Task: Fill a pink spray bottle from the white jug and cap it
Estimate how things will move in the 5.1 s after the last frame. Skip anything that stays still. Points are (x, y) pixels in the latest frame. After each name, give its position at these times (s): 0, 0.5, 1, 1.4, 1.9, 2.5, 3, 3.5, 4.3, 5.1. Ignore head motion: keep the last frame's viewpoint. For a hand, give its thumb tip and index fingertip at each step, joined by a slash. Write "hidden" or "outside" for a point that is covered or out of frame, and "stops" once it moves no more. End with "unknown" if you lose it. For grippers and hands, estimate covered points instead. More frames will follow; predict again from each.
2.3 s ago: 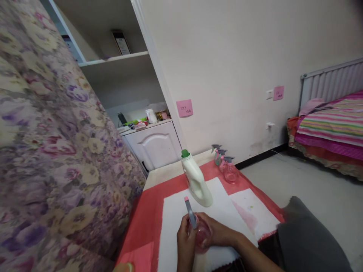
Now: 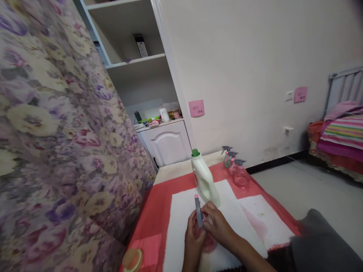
left hand: (207, 227)/(198, 211) (203, 228)/(197, 211) (197, 222)/(196, 210) (199, 209)/(205, 209) stops
right hand: (206, 225)/(199, 221) (203, 223)/(199, 223) (203, 222)/(199, 222) (203, 222)/(201, 220) (205, 221)/(200, 218) (204, 222)/(200, 216) (202, 220)/(200, 216) stops

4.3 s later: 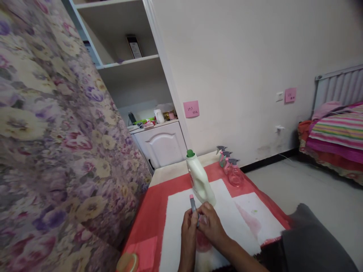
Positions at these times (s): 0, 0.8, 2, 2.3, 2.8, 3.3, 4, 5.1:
pink spray bottle with grey trigger head: (202, 237) (201, 238) (200, 234) (202, 230) (202, 228) (204, 229) (209, 227) (212, 227)
left hand: (196, 211)/(198, 209) (195, 210)/(200, 210) (190, 221)/(192, 213) (201, 226)/(196, 215) (199, 223)/(197, 214) (202, 221)/(200, 213) (196, 214)/(197, 206) (208, 216)/(205, 207)
right hand: (196, 219)/(195, 218) (196, 221)/(194, 221) (201, 231)/(196, 217) (203, 244)/(200, 217) (202, 249)/(201, 219) (202, 249)/(201, 217) (212, 250)/(209, 214) (210, 242)/(211, 213)

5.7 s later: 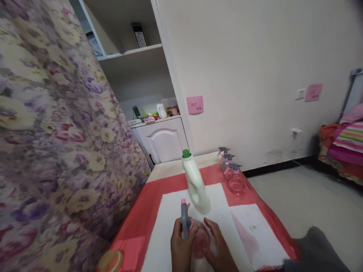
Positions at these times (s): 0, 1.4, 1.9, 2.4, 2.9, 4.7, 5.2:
pink spray bottle with grey trigger head: (198, 238) (201, 240) (200, 241) (204, 239) (203, 237) (242, 193) (243, 193)
left hand: (197, 224)/(192, 222) (197, 235)/(195, 221) (202, 244)/(197, 223) (196, 243)/(192, 224) (186, 241)/(185, 231) unknown
right hand: (205, 245)/(206, 222) (202, 251)/(204, 225) (205, 248)/(204, 223) (209, 244)/(208, 221) (203, 252)/(207, 220) (239, 201)/(246, 185) (241, 201)/(247, 184)

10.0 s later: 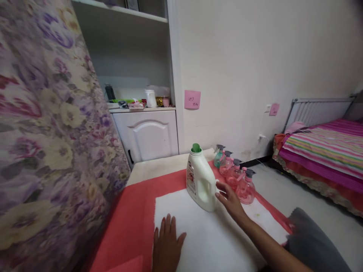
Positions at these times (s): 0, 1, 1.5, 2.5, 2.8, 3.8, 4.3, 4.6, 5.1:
white jug with green spout: (201, 180) (196, 193) stops
right hand: (217, 193)/(217, 185) (199, 206)/(198, 203) (206, 222)/(204, 208) (218, 225)/(221, 206) (216, 225)/(221, 206) (217, 238)/(217, 213) (218, 240)/(217, 217) (219, 240)/(217, 220) (221, 245)/(219, 224)

